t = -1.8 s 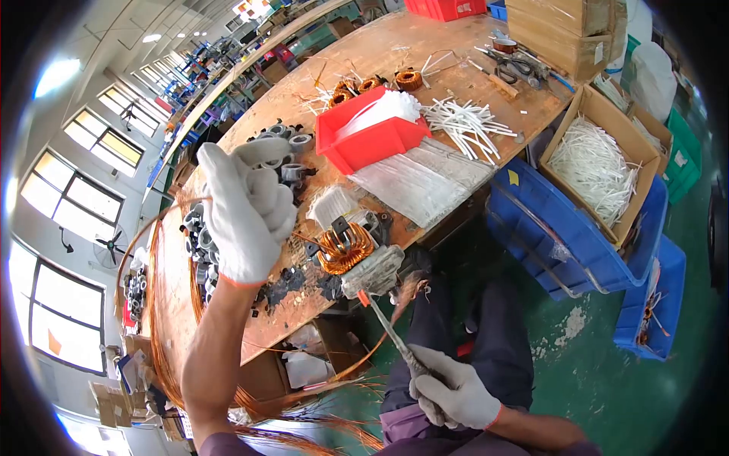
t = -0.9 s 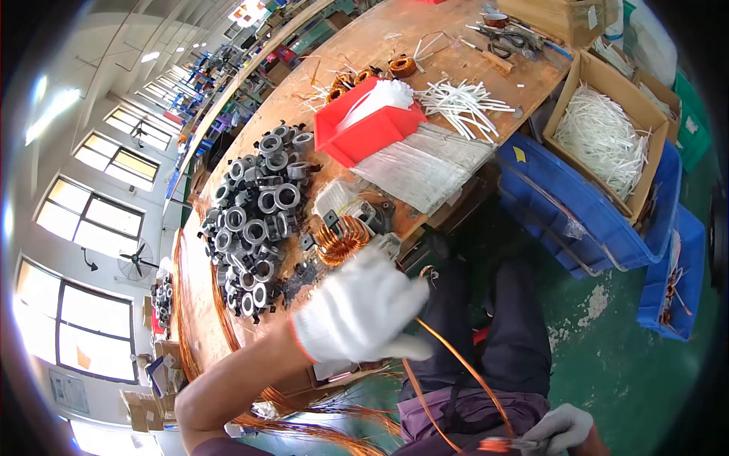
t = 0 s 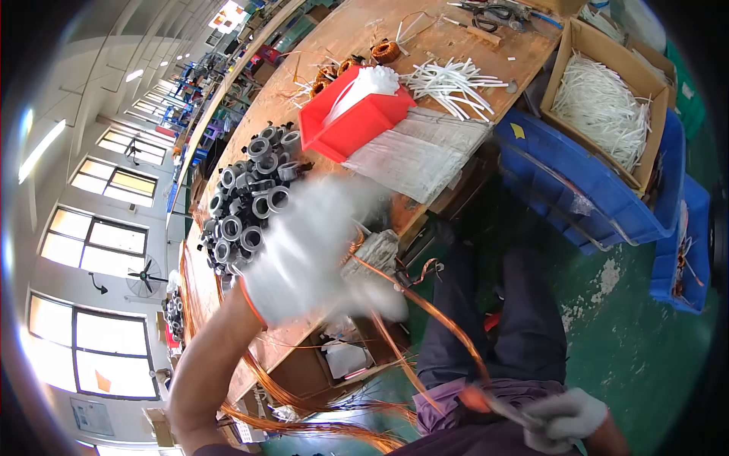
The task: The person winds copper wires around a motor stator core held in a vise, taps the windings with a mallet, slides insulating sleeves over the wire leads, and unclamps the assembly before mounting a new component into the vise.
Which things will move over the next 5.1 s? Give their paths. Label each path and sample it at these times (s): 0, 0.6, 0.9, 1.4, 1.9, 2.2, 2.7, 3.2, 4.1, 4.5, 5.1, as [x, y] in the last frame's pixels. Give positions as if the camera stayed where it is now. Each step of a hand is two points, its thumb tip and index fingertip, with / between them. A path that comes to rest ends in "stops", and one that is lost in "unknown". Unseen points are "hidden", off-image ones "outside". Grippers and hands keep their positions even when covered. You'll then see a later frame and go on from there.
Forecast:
orange-tipped mallet tool: [510, 413] [353, 281] [502, 382] [357, 286] [412, 314] [345, 276] [448, 247] [378, 159] stops
copper wire strand: [439, 316] [278, 148] [451, 328] [291, 153] [521, 124] [288, 148] [362, 259] [362, 259] [439, 273] [402, 265] [408, 267]
left hand: [388, 248]/[372, 211] [284, 158]/[302, 187] [439, 292]/[429, 260] [293, 164]/[307, 193] [406, 136]/[396, 158] [295, 165]/[305, 196] [348, 251]/[332, 217] [353, 247]/[338, 214] [399, 252]/[403, 233] [497, 325]/[503, 313] [525, 323]/[524, 314]
right hand: [546, 428]/[518, 428] [374, 307]/[359, 289] [531, 396]/[504, 405] [388, 311]/[365, 304] [461, 346]/[433, 337] [370, 295]/[348, 293] [477, 273]/[466, 259] [396, 224]/[395, 207] [469, 284]/[470, 295] [518, 328]/[527, 320] [508, 130]/[514, 125]

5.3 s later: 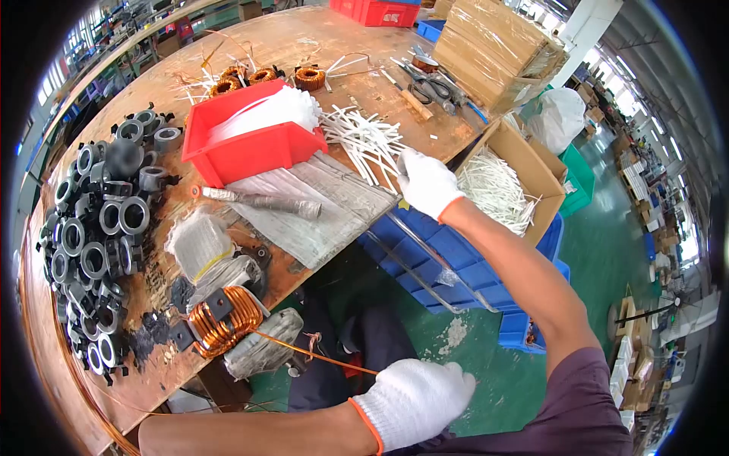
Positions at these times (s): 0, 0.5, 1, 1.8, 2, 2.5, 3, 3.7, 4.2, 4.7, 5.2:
white insulating sleeve: hidden hidden [450, 429] [489, 425] [490, 406] hidden hidden hidden hidden hidden [441, 402]
copper wire strand: [319, 357] [359, 373] [409, 403] [418, 403] [426, 402] [430, 404] [421, 405] [407, 399] [401, 396] [385, 392] [447, 405]
left hand: [447, 399]/[445, 391] [485, 379]/[475, 378] [475, 419]/[470, 417] [477, 424]/[485, 418] [476, 423]/[483, 418] [481, 424]/[487, 417] [479, 424]/[486, 418] [478, 421]/[484, 414] [476, 418]/[482, 413] [478, 420]/[484, 389] [459, 417]/[451, 402]
right hand: [401, 173]/[405, 164] [490, 306]/[489, 295] [476, 421]/[481, 411] [491, 425]/[496, 412] [499, 416]/[507, 395] [503, 419]/[511, 406] [497, 423]/[505, 411] [491, 421]/[498, 407] [483, 420]/[491, 407] [478, 421]/[505, 371] [471, 418]/[482, 395]

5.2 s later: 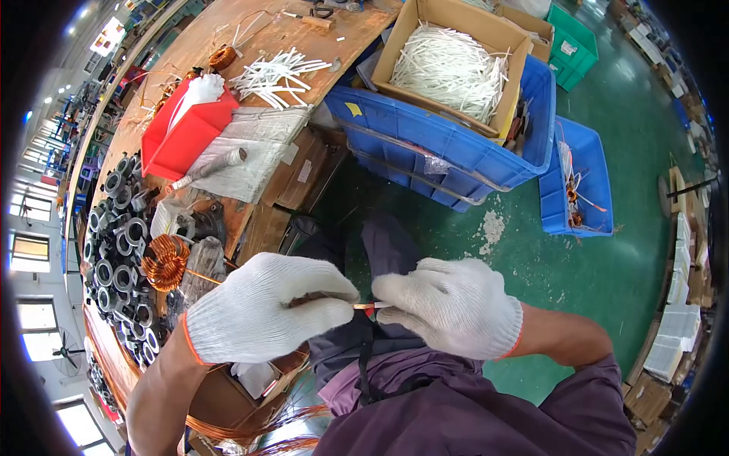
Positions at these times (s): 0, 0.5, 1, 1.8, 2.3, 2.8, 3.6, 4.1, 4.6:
white insulating sleeve: [380, 306] [363, 294] [297, 297] [222, 295] [196, 258] [197, 211] stops
copper wire strand: [361, 307] [324, 293] [299, 293] [197, 275] [212, 209] [236, 145] stops
left hand: [345, 320]/[346, 300] [309, 309]/[317, 274] [268, 301]/[276, 291] [163, 224]/[159, 238] [161, 224]/[154, 239] [186, 254]/[160, 213] [183, 247]/[169, 236] stops
right hand: [386, 324]/[384, 291] [362, 307]/[371, 289] [318, 308]/[322, 294] [242, 313]/[247, 319] [209, 256]/[214, 257] [230, 249]/[226, 241] [230, 217]/[234, 229] [205, 202]/[205, 195] [207, 260]/[207, 254]

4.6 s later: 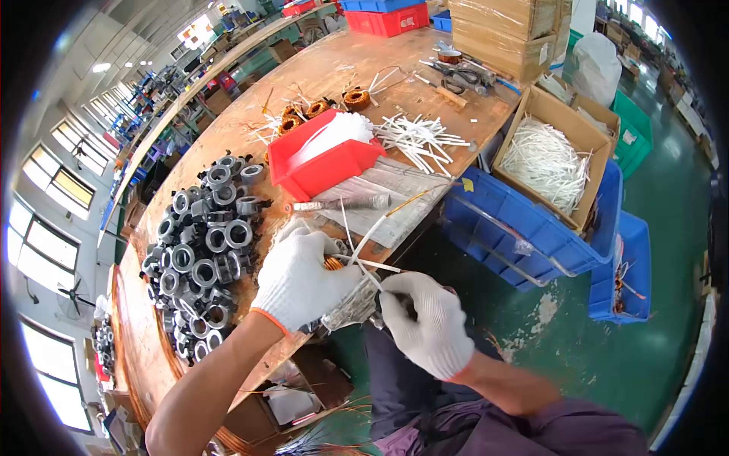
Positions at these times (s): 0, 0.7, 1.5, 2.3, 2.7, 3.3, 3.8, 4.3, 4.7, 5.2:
copper wire strand: [406, 202] hidden hidden hidden hidden [355, 201] [359, 201] [351, 200] [345, 196] [339, 189]
left hand: [355, 273]/[331, 262] [350, 270]/[356, 253] [354, 258]/[345, 257] [355, 258]/[347, 254] [355, 260]/[349, 259] [360, 259]/[353, 254] [361, 257]/[355, 256] [356, 256]/[341, 266] [345, 250]/[347, 251] [349, 267]/[333, 258]
right hand: [391, 291]/[391, 287] [364, 252]/[362, 232] [358, 238]/[353, 232] [362, 239]/[357, 231] [372, 257]/[363, 247] [365, 237]/[359, 230] [368, 253]/[358, 245] [395, 262]/[396, 262] [392, 261]/[379, 243] [413, 271]/[379, 304]

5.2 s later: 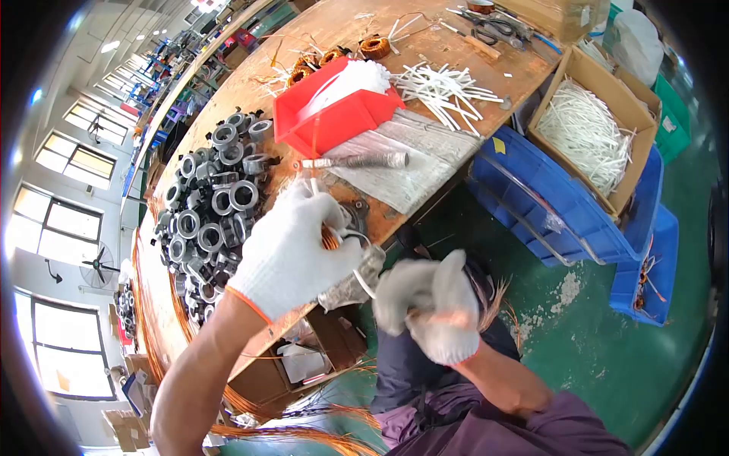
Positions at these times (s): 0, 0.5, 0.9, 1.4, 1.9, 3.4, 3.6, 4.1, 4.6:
copper-wound ring core: [330, 237] [338, 234] [344, 232] [328, 194] [284, 97] stops
white insulating sleeve: [314, 188] [314, 188] [329, 183] [226, 169] hidden hidden hidden hidden hidden
metal vise handle: hidden hidden [400, 289] [406, 280] [406, 280] hidden [349, 320] [398, 284] [394, 283]
bare grey ring core: hidden hidden hidden hidden [231, 144] [301, 244] [298, 244] [302, 243] [311, 249]
left hand: [345, 244]/[328, 232] [346, 245]/[327, 228] [357, 249]/[333, 226] [217, 230]/[225, 204] [269, 260]/[268, 256] [326, 255]/[316, 229] [327, 259]/[317, 229] [325, 257]/[318, 233] [309, 290]/[289, 273]
right hand: [419, 258]/[374, 293] [351, 217]/[360, 236] [409, 257]/[419, 274] [289, 204]/[291, 193] [225, 136]/[241, 138] [368, 358]/[355, 344] [370, 362]/[357, 335] [372, 338]/[373, 287] [404, 337]/[403, 308]

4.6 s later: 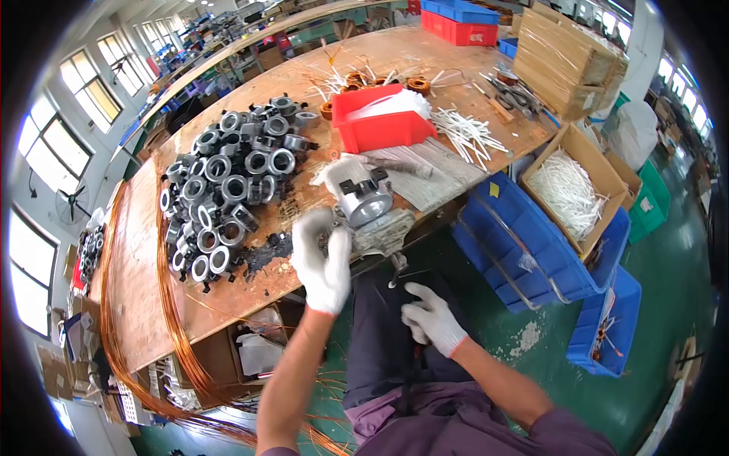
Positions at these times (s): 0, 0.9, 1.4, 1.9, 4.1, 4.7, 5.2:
long copper wire strand: hidden [163, 292] [142, 302] [193, 249] [303, 153] [412, 255] [402, 249]
left hand: [353, 233]/[339, 216] [175, 302]/[176, 305] [141, 300]/[145, 304] [292, 349]/[301, 348] unknown
right hand: [404, 314]/[404, 291] [421, 340]/[417, 336] [403, 358]/[399, 354] [338, 393]/[324, 403] [376, 229]/[393, 167] [543, 409]/[544, 408] [430, 285]/[421, 292]

